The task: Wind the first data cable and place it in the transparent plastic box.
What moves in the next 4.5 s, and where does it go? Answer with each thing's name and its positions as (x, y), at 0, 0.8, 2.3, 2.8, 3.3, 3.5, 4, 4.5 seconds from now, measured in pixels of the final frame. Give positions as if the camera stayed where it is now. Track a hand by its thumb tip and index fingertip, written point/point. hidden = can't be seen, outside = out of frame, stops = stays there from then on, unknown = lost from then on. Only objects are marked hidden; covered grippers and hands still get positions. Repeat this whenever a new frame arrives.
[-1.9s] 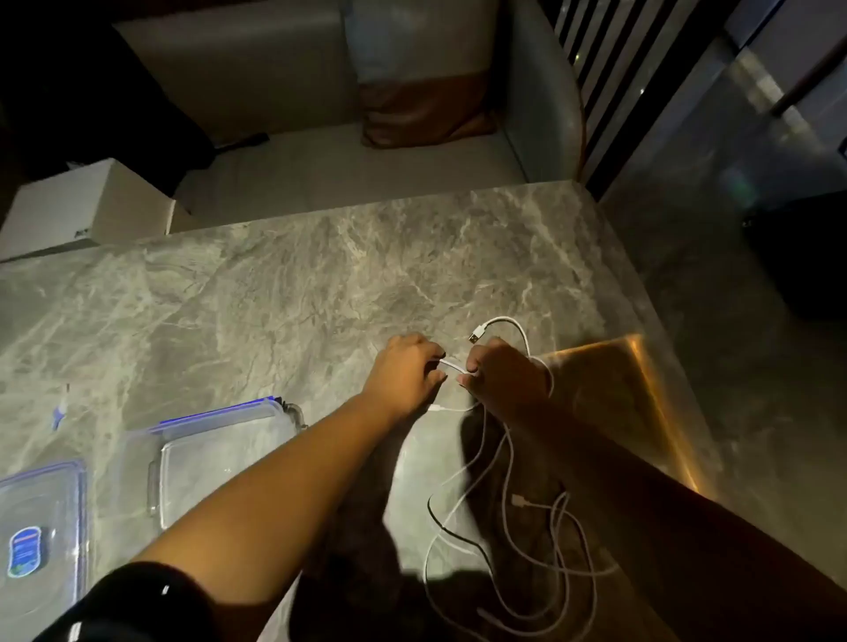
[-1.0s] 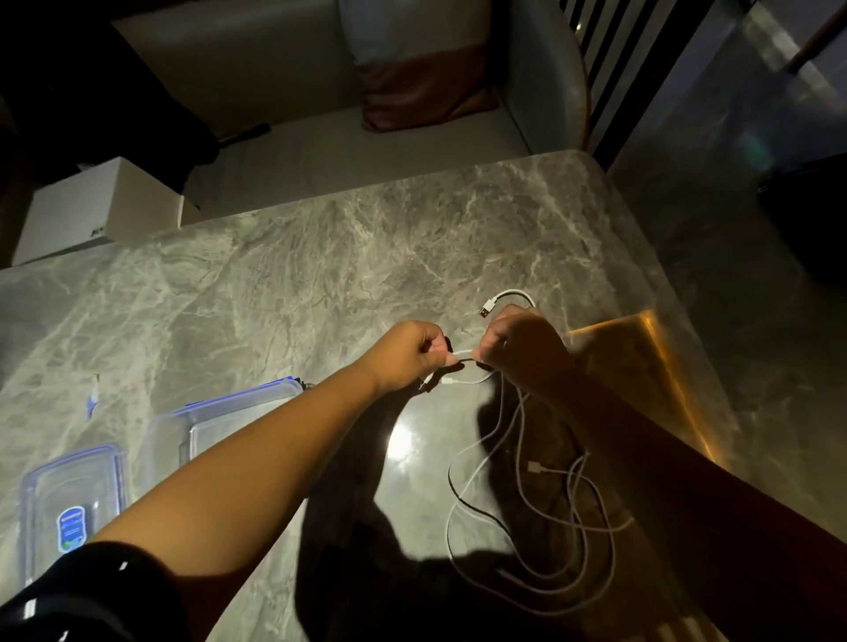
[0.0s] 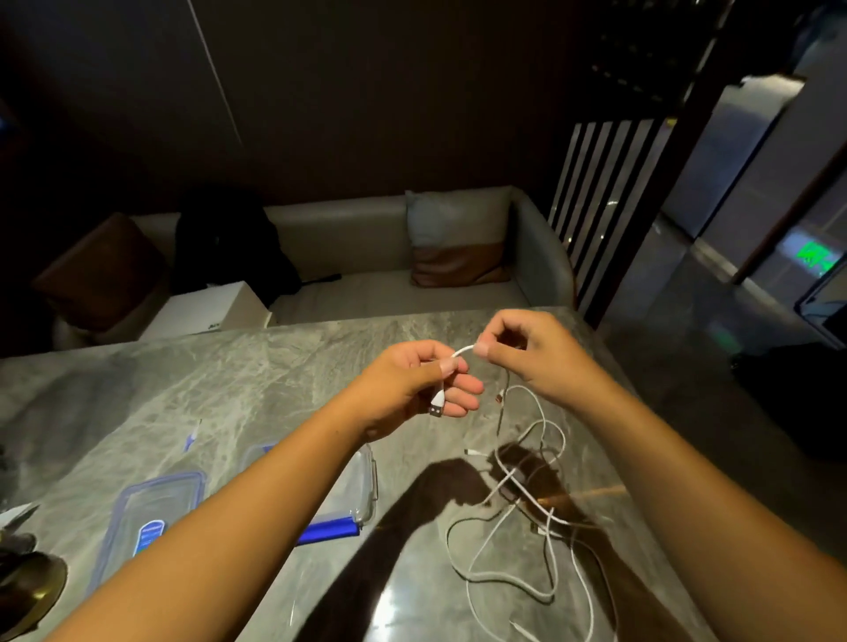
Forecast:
white USB data cable: (503, 404) (445, 380) (316, 321) (313, 332) (309, 320) (318, 325) (337, 415) (365, 383)
left hand: (457, 363)/(468, 372) (388, 326)/(448, 285) (337, 380)/(420, 323) (346, 381)/(413, 324) (336, 337)/(382, 289) (343, 340)/(386, 297) (357, 352)/(393, 323) (376, 371)/(413, 355)
right hand: (473, 350)/(484, 354) (390, 210)/(404, 225) (289, 236)/(310, 262) unknown

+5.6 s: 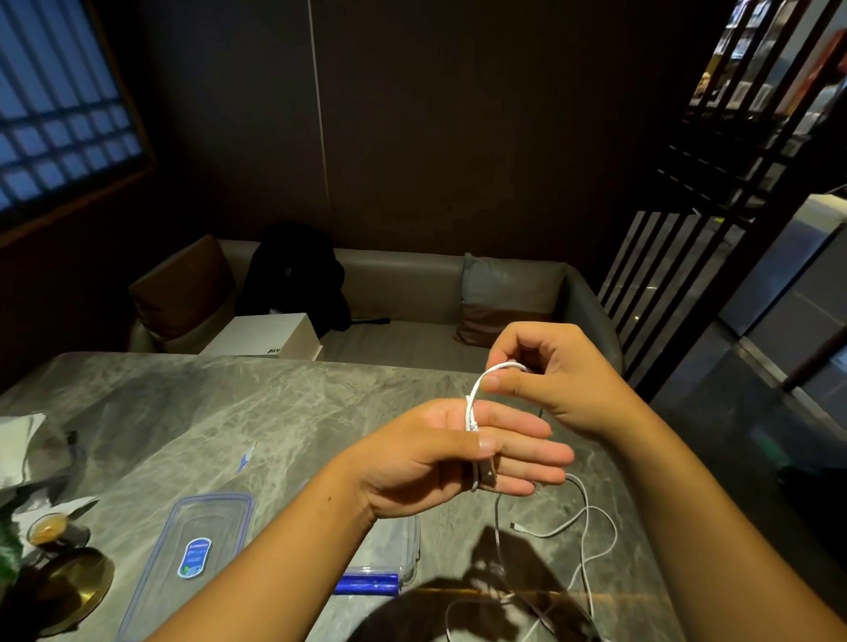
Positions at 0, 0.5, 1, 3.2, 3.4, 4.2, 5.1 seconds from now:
white USB data cable: (472, 413) (466, 416) (456, 397) (462, 410) (456, 415) (442, 426) (469, 422)
left hand: (503, 436)/(544, 427) (496, 423)/(534, 421) (478, 409)/(516, 382) (487, 413)/(530, 397) (474, 400)/(514, 382) (456, 416)/(486, 394) (487, 427)/(519, 413)
right hand: (477, 381)/(488, 377) (465, 392)/(483, 419) (456, 450)/(450, 466) unknown

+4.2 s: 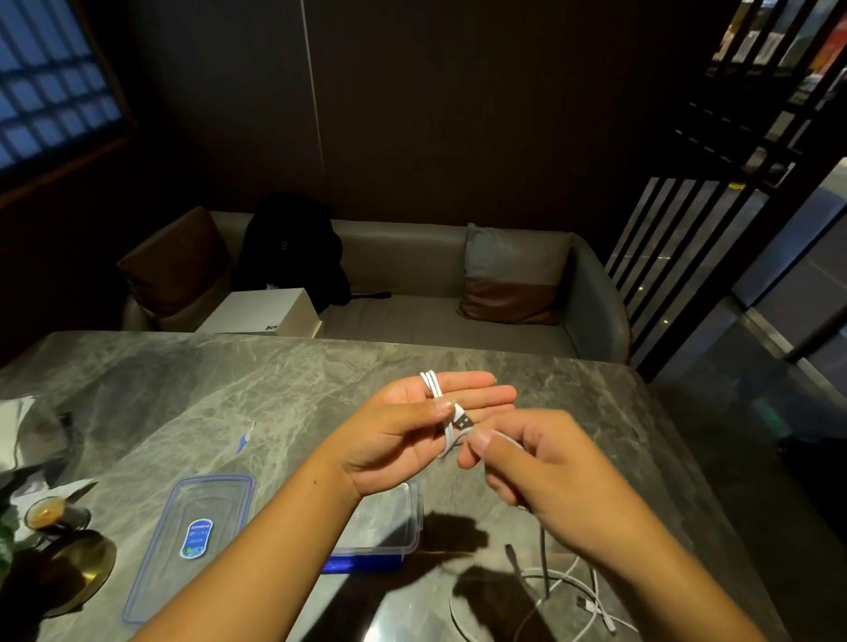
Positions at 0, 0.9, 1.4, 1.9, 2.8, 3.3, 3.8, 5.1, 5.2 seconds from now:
white USB data cable: (446, 417) (475, 413) (460, 416) (441, 399) (449, 412) (480, 446) (480, 444) (467, 431) (465, 428)
left hand: (461, 405)/(494, 380) (496, 419)/(530, 401) (487, 418)/(528, 403) (457, 380)/(494, 359) (464, 396)/(490, 377) (495, 446)/(531, 434) (493, 442)/(532, 422) (484, 417)/(523, 403) (480, 412)/(519, 398)
right hand: (470, 432)/(463, 468) (471, 329)/(481, 357) unknown

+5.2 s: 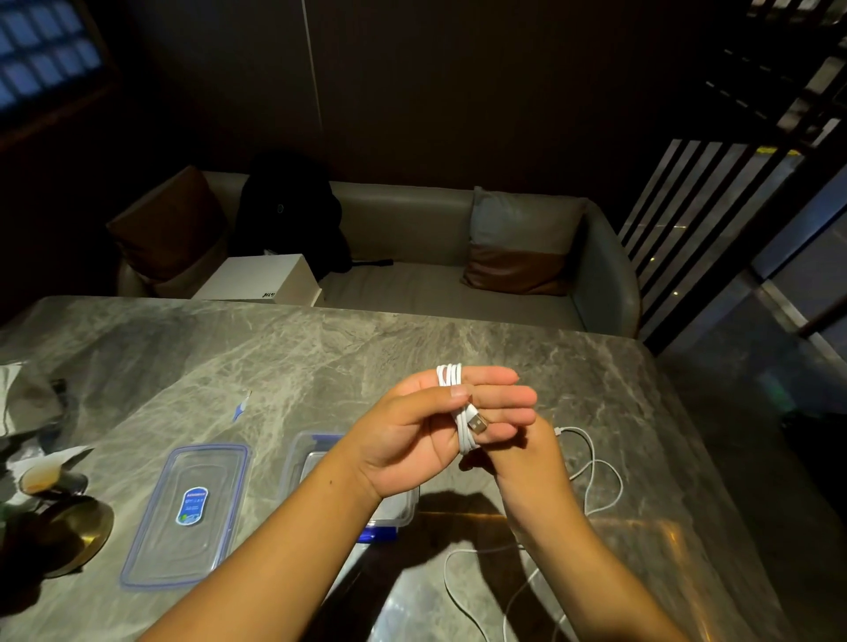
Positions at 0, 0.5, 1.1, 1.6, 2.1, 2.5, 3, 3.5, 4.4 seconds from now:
white USB data cable: (461, 409) (466, 415) (473, 414) (482, 415) (481, 413) (474, 425) (488, 420) (483, 427) (466, 457)
left hand: (477, 393)/(520, 379) (481, 391)/(520, 387) (470, 372)/(529, 388) (477, 373)/(529, 387) (473, 373)/(515, 388) (482, 392)/(511, 405) (474, 407)/(494, 410) (461, 415)/(479, 409) (458, 425)/(474, 433)
right hand: (466, 435)/(460, 419) (442, 454)/(443, 437) (456, 451)/(455, 425) (459, 455)/(458, 427) (463, 450)/(472, 420) (460, 451)/(473, 402) (476, 450)/(487, 388) (472, 461)/(485, 391) (510, 436)/(509, 427)

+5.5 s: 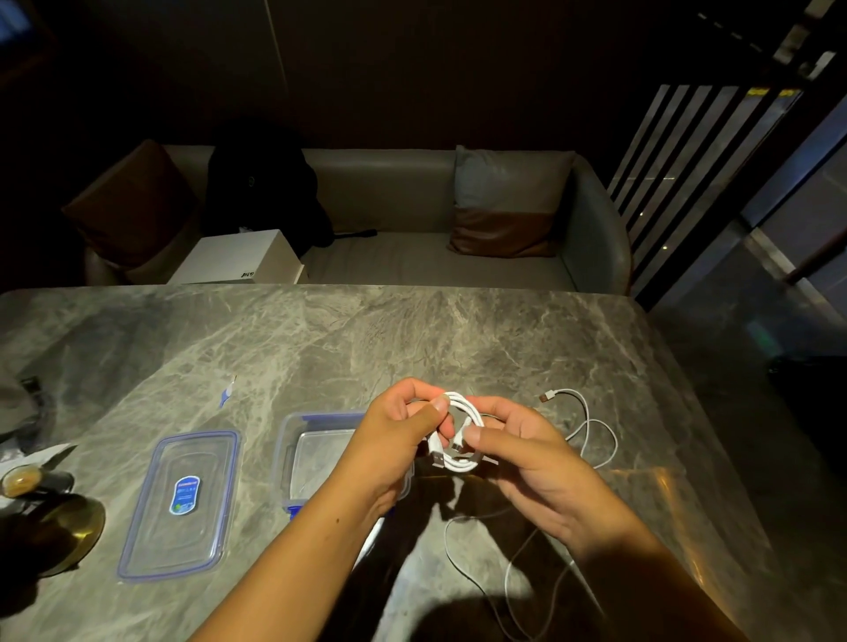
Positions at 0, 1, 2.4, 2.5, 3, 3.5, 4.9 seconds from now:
white USB data cable: (458, 432) (461, 447) (470, 442) (472, 442) (462, 435) (459, 439) (444, 421)
left hand: (445, 399)/(450, 403) (456, 414)/(457, 418) (465, 413)/(479, 417) (468, 412)/(481, 418) (450, 406)/(459, 405) (443, 419)/(452, 411) (434, 408)/(437, 402)
right hand: (458, 438)/(447, 409) (463, 459)/(455, 434) (504, 415)/(518, 448) (508, 411)/(520, 445) (493, 408)/(471, 413) (481, 420)/(466, 409) (453, 428)/(454, 404)

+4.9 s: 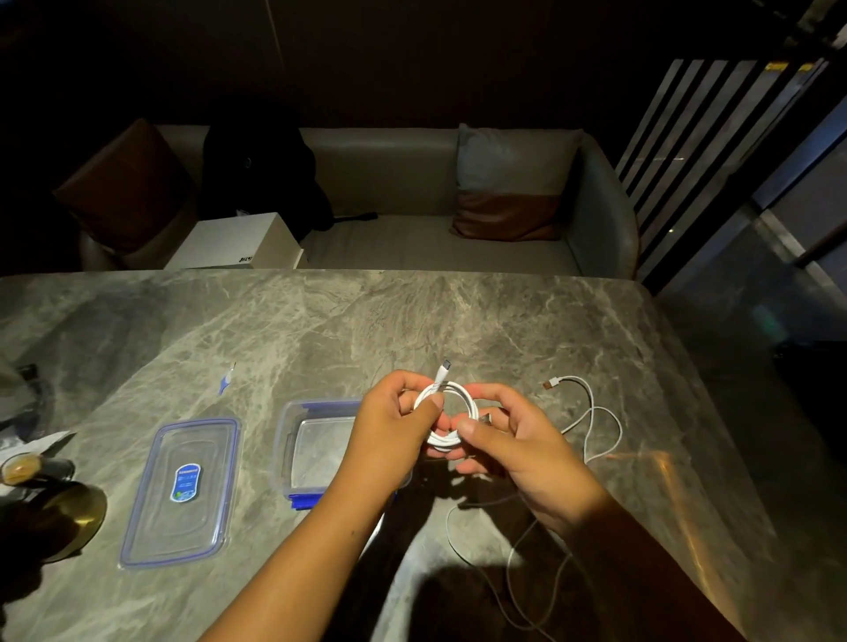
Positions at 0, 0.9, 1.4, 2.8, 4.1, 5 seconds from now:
white USB data cable: (446, 412) (443, 426) (429, 441) (332, 433) (336, 433) (320, 437)
left hand: (436, 398)/(439, 392) (431, 397)/(442, 393) (414, 415)/(422, 395) (321, 445)/(321, 438) (316, 440)/(312, 438) (310, 449)/(313, 457)
right hand: (456, 419)/(456, 395) (457, 424)/(447, 409) (432, 406)/(426, 424) (344, 428)/(347, 434) (343, 427)/(353, 438) (333, 435)/(338, 445)

